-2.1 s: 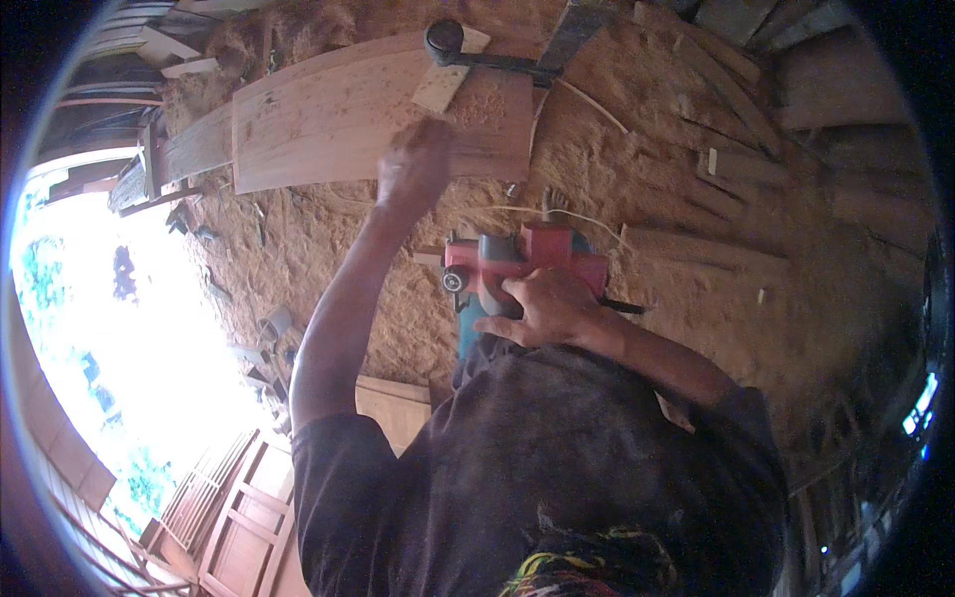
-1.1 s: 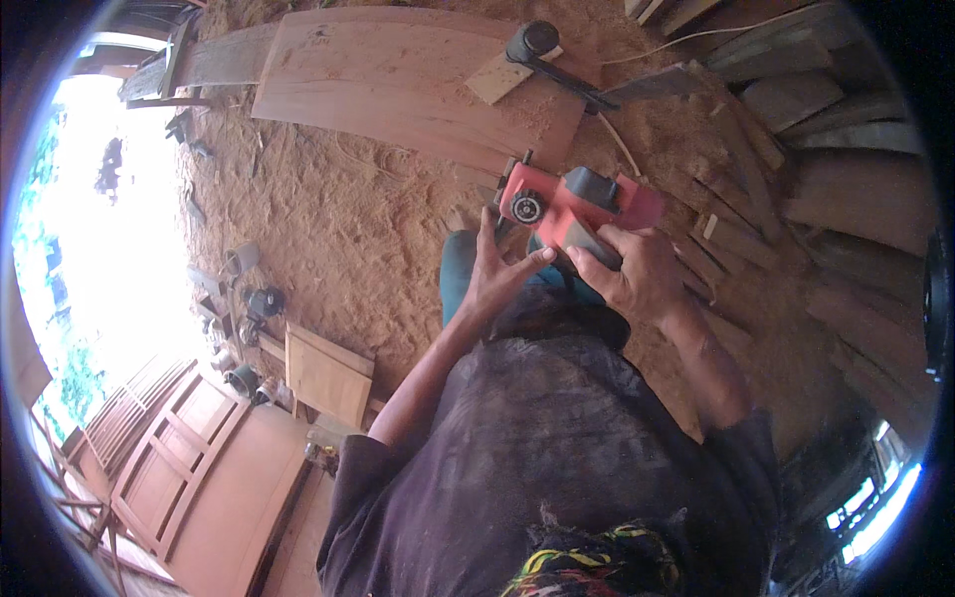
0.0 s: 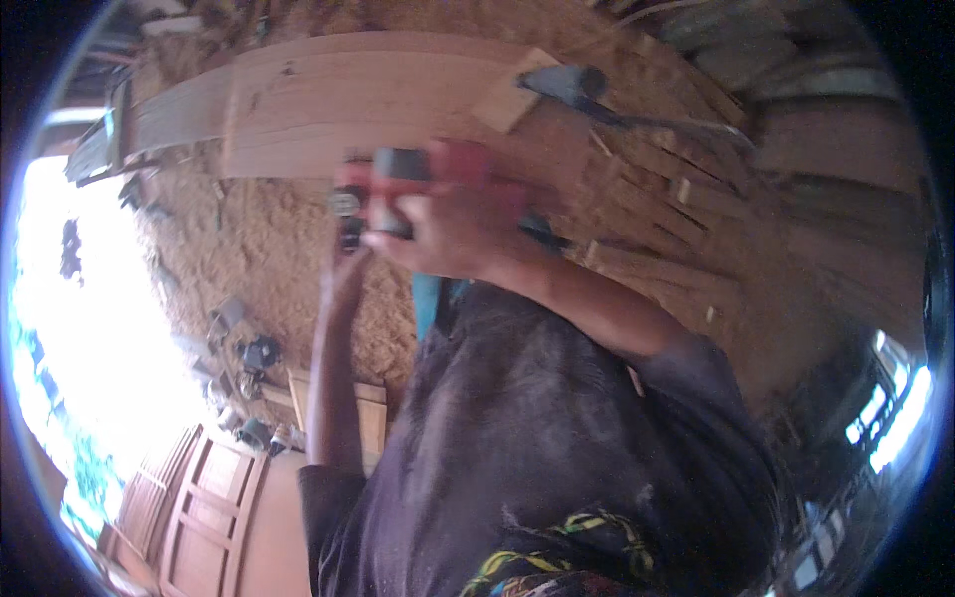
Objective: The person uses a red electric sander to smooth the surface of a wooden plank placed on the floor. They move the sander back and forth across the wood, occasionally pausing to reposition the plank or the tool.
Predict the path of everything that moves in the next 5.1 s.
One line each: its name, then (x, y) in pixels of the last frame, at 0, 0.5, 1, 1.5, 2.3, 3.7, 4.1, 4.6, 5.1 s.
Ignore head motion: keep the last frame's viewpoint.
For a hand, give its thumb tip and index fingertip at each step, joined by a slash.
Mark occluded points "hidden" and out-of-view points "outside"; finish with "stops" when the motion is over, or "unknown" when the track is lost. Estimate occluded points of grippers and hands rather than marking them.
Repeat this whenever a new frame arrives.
red electric planer (sander): (410, 191) (572, 221) (546, 221) (436, 188) (238, 171) (424, 316) (402, 347) (411, 332) (408, 339)
left hand: (380, 240)/(360, 208) (539, 275)/(476, 226) (531, 269)/(452, 228) (428, 242)/(369, 205) (238, 213)/(231, 185) (452, 386)/(462, 379) (465, 378)/(477, 371) (471, 371)/(483, 364) (452, 366)/(457, 358)
right hand: (378, 241)/(407, 218) (573, 265)/(587, 248) (555, 265)/(579, 259) (418, 230)/(454, 224) (201, 213)/(234, 193) (422, 344)/(428, 324) (407, 377)/(414, 357) (416, 363)/(424, 339) (413, 368)/(422, 343)

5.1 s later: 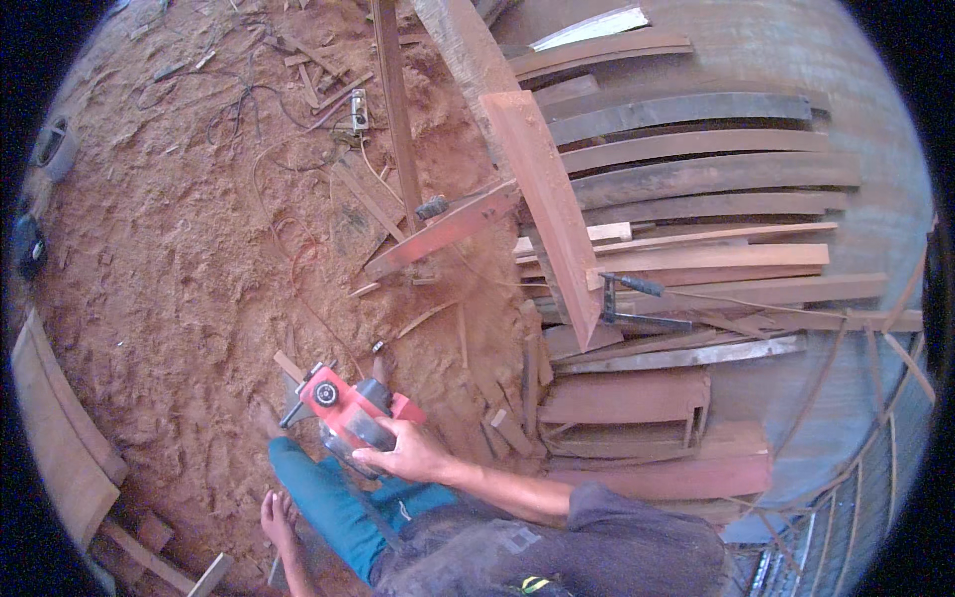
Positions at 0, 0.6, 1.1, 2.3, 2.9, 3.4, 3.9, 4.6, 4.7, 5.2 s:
red electric planer (sander): (354, 413) (413, 426) (537, 394) (538, 287) (584, 403) (584, 400) (572, 367) (559, 331) (559, 321) (513, 233)
left hand: (272, 495)/(268, 489) (367, 453)/(315, 416) (507, 415)/(448, 375) (503, 306)/(457, 259) (519, 294)/(506, 290) (518, 295)/(505, 290) (553, 391)/(494, 352) (542, 352)/(482, 308) (543, 341)/(486, 296) (463, 240)/(429, 203)
right hand: (355, 454)/(358, 430) (439, 470)/(435, 446) (576, 427)/(558, 414) (579, 305)/(562, 317) (595, 427)/(589, 426) (596, 421)/(585, 424) (602, 385)/(592, 390) (593, 349)/(583, 360) (591, 338)/(580, 350) (561, 236)/(537, 245)

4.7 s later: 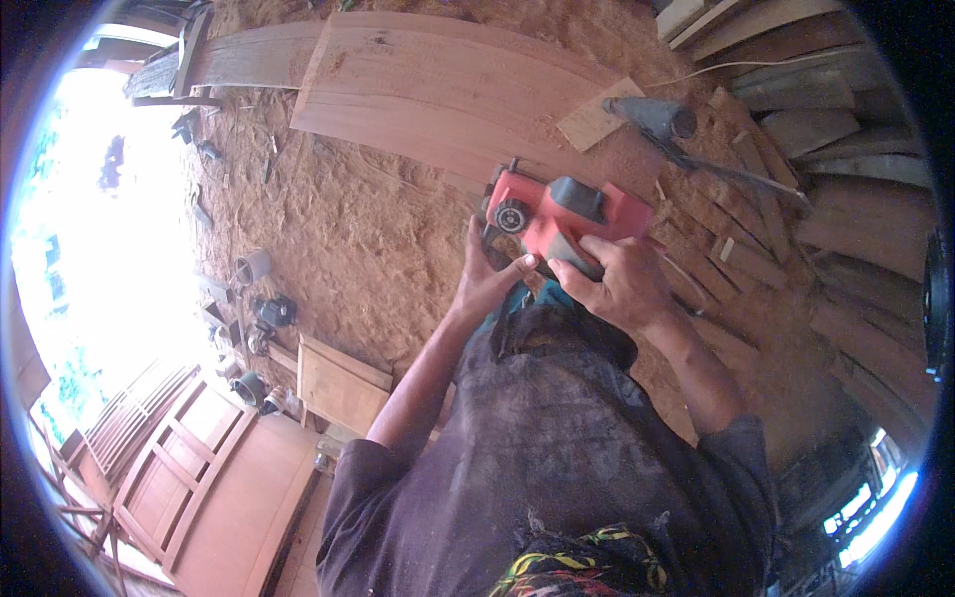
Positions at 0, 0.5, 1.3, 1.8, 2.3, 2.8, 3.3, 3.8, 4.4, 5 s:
red electric planer (sander): (561, 218) (432, 160) (635, 263) (606, 250) (513, 203) (425, 168) (324, 133) (414, 155) (483, 183) (346, 139)
left hand: (533, 257)/(483, 212) (400, 204)/(383, 175) (592, 299)/(551, 240) (576, 282)/(518, 231) (488, 240)/(453, 198) (404, 204)/(391, 171) (308, 176)/(313, 155) (397, 200)/(377, 169) (475, 227)/(422, 191) (336, 176)/(326, 151)
right hand: (556, 263)/(585, 263) (387, 201)/(418, 189) (636, 310)/(652, 304) (610, 294)/(631, 297) (503, 239)/(533, 243) (401, 198)/(440, 201) (273, 162)/(308, 155) (382, 187)/(409, 180) (472, 209)/(500, 217) (322, 161)/(353, 155)

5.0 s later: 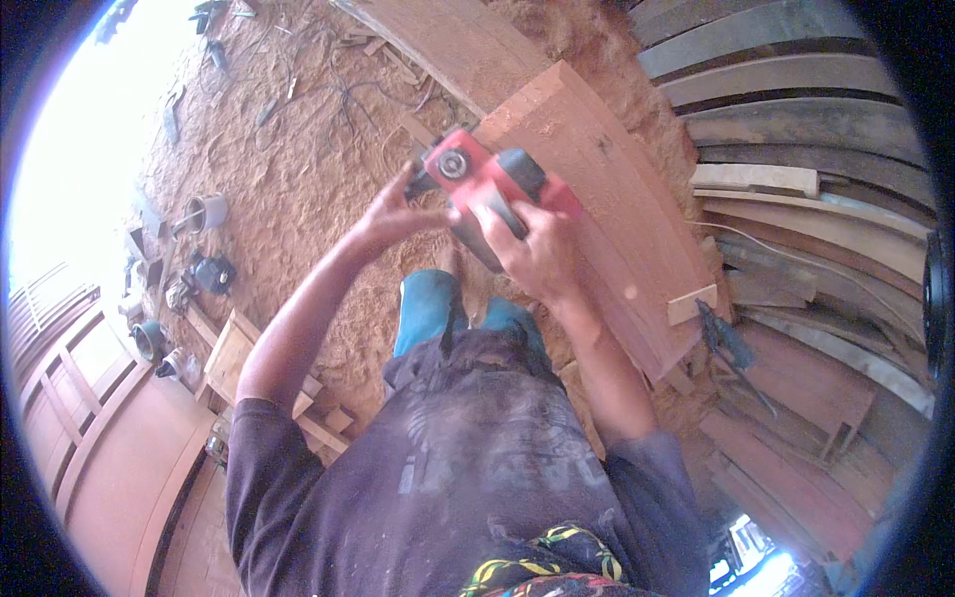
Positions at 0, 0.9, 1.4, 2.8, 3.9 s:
red electric planer (sander): (492, 187) (543, 320) (544, 331) (502, 293) (507, 420)
short grooved wooden strip: outside outside outside outside (395, 271)
left hand: (458, 215)/(424, 160) (490, 318)/(472, 292) (372, 253)/(363, 241) outside (367, 210)/(428, 215)
right hand: (489, 214)/(504, 216) (547, 364)/(553, 357) (549, 336)/(546, 345) (534, 298)/(515, 312) (530, 423)/(512, 419)

